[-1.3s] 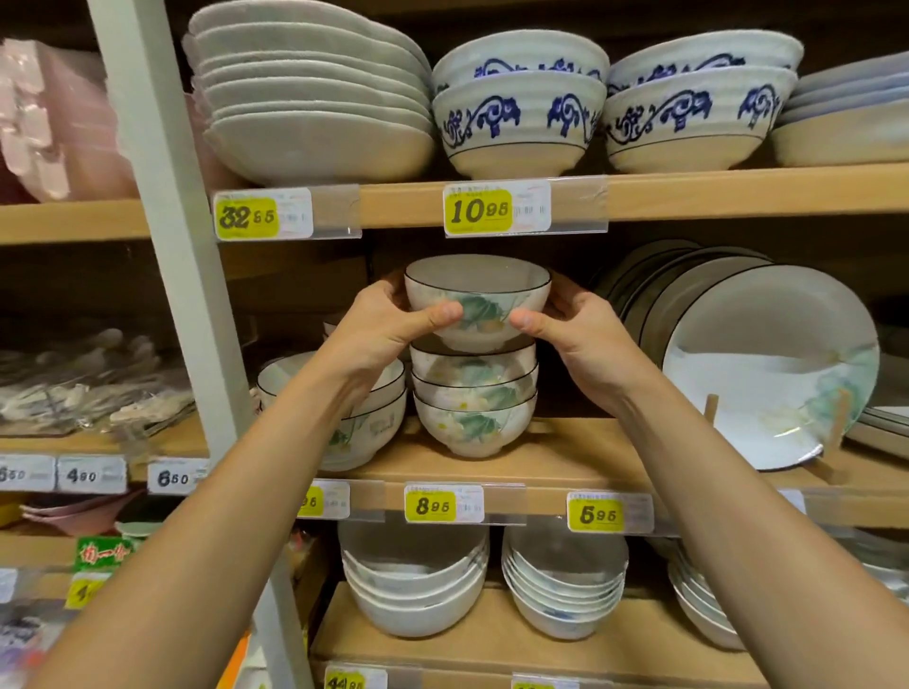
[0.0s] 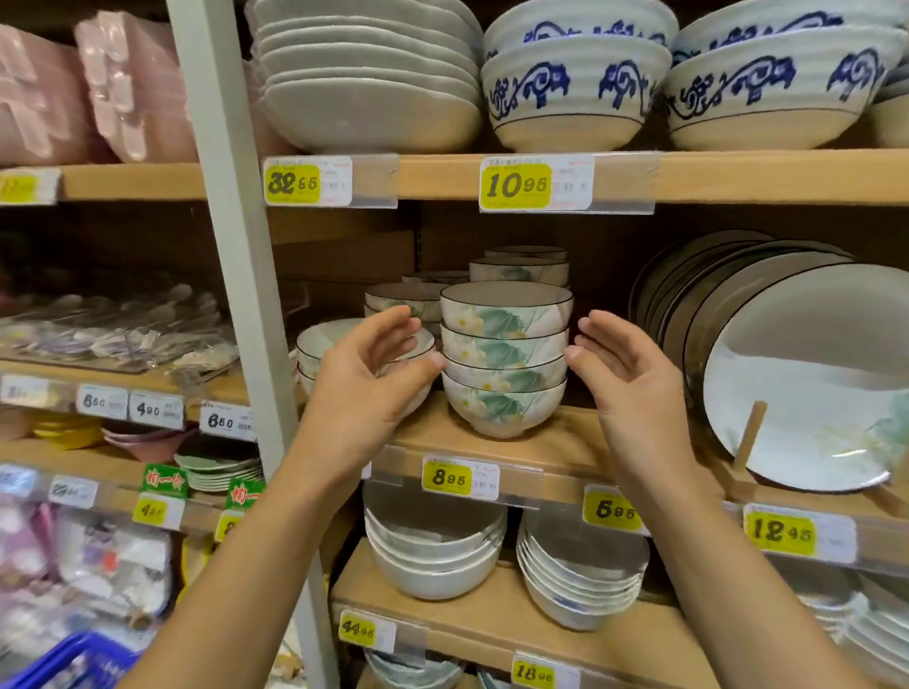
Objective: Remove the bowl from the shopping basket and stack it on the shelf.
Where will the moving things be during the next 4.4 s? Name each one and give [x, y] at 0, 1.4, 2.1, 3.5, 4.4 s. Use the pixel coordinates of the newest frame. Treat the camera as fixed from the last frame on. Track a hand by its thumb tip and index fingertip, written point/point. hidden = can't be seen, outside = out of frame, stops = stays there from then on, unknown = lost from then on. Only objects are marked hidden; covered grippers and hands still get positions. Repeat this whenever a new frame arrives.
left hand: [442, 360]/[414, 305] outside outside outside outside
right hand: [565, 349]/[588, 305] outside outside outside outside

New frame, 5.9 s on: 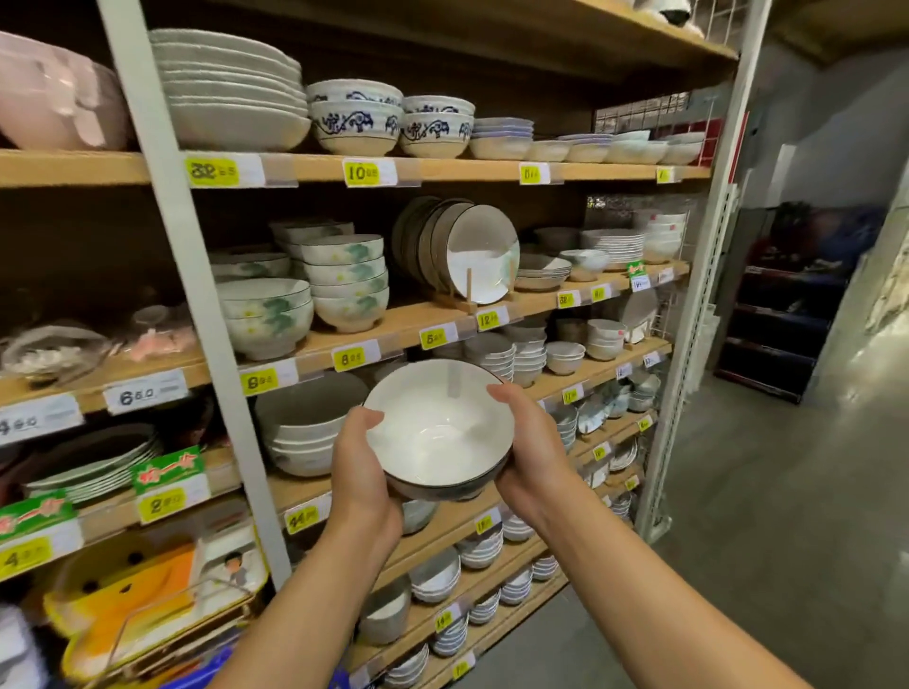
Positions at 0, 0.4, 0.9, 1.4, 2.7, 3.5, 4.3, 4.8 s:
medium floral bowl: [439, 429] [460, 343] [448, 304] [419, 232] [346, 217] [342, 236] stops
left hand: [385, 413]/[400, 399] [419, 327]/[429, 317] [414, 290]/[423, 282] [440, 246]/[387, 208] [360, 225]/[323, 211] [361, 247]/[339, 242] [306, 349]/[283, 321] outside
right hand: [485, 391]/[471, 385] [500, 313]/[479, 302] [482, 277]/[471, 267] [443, 262]/[424, 215] [374, 209]/[356, 195] [364, 235]/[355, 235] [372, 310]/[371, 290] [172, 678]/[158, 681]

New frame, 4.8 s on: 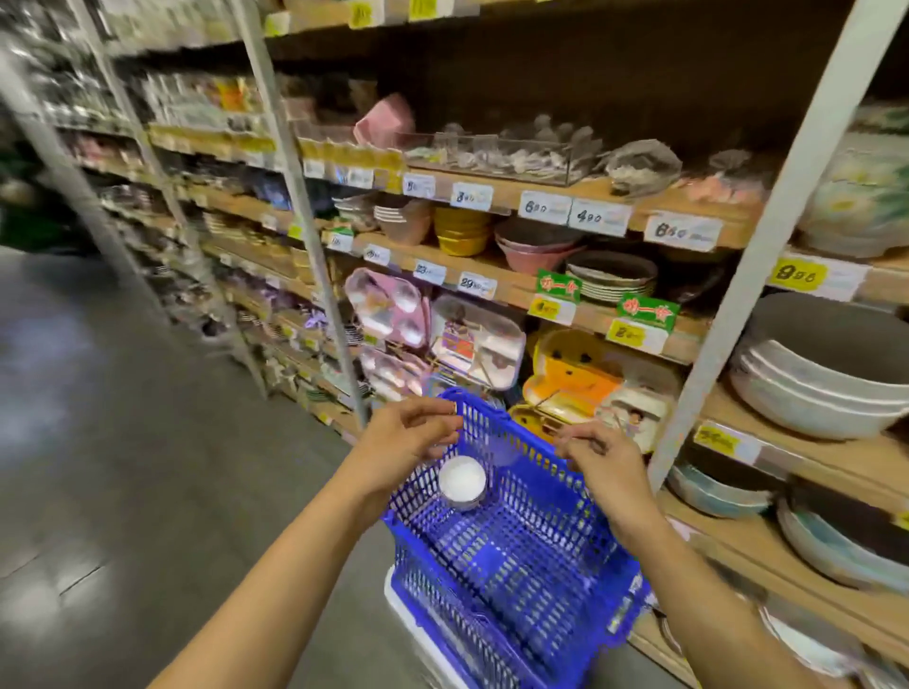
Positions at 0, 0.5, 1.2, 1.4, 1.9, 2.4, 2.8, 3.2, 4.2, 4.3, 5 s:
small floral bowl: [462, 480] [462, 480] [462, 485] [463, 487] [458, 478] [507, 426] [617, 437] outside outside outside outside
left hand: [452, 426]/[456, 414] [416, 447]/[418, 444] [444, 486]/[436, 482] [446, 487]/[440, 480] [446, 474]/[438, 474] [480, 404]/[487, 395] [586, 396]/[609, 377] [893, 430]/outside outside outside outside
right hand: [560, 448]/[554, 441] [496, 480]/[495, 494] [482, 485]/[488, 484] [483, 483]/[489, 489] [485, 474]/[486, 482] [529, 430]/[531, 428] [667, 452]/[645, 448] outside outside outside outside

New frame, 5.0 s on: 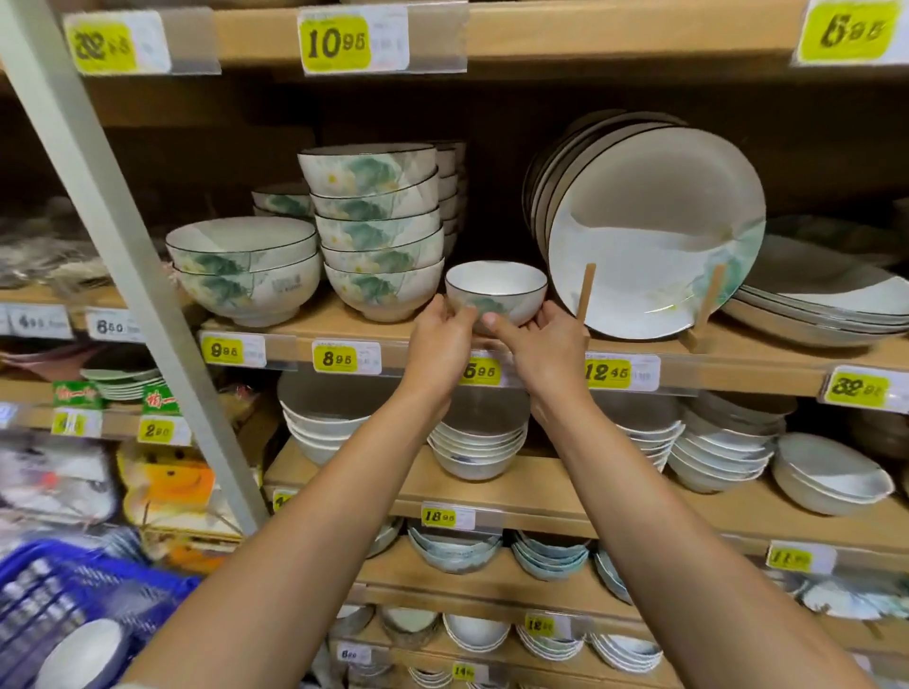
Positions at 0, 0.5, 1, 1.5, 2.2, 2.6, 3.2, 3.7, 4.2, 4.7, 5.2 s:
small floral bowl: [82, 658] [82, 658] [82, 658] [82, 658] [79, 664] [18, 640] outside outside [411, 398] [496, 247] [488, 245]
left hand: [477, 312]/[484, 303] [40, 491]/[69, 466] outside outside [40, 688]/[51, 686] outside/[20, 614] outside/[25, 556] [134, 602]/[209, 581] [358, 328]/[411, 340] [481, 246]/[480, 221] [471, 257]/[465, 221]
right hand: [483, 319]/[508, 301] [266, 460]/[233, 458] outside [83, 664]/[69, 663] [110, 669]/[132, 657] [39, 653]/[58, 651] outside outside [386, 437]/[474, 378] [532, 250]/[548, 221] [511, 249]/[547, 211]

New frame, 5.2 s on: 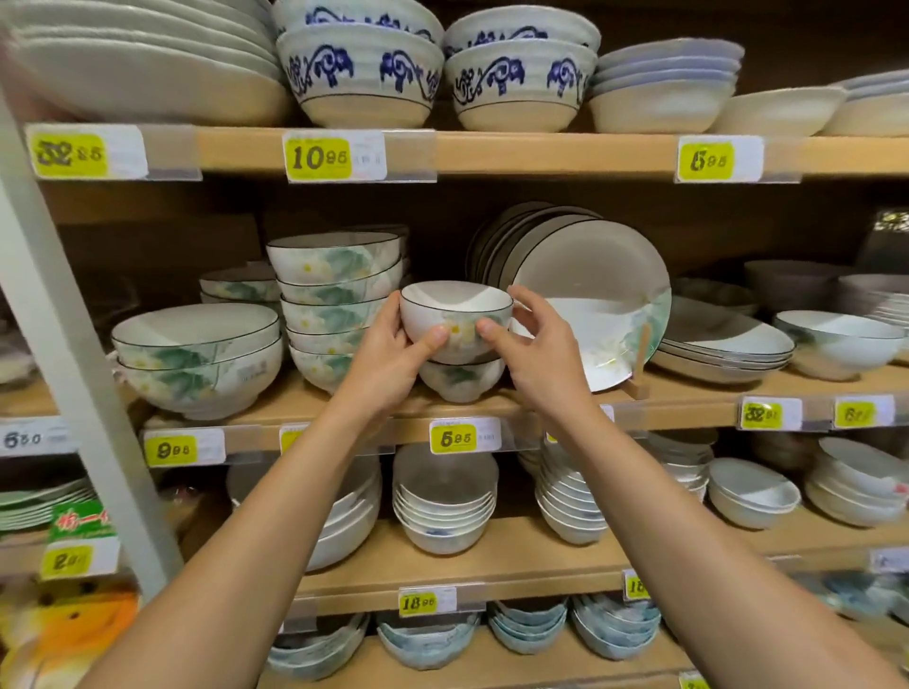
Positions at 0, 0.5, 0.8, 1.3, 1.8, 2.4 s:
left hand: [445, 332]/[434, 300] [451, 330]/[419, 309] [448, 338]/[415, 305] [450, 356]/[403, 315] [448, 351]/[416, 345] [449, 335]/[418, 342]
right hand: [480, 322]/[504, 288] [485, 319]/[486, 297] [484, 326]/[486, 306] [482, 341]/[493, 307] [479, 346]/[493, 316] [470, 339]/[500, 307]

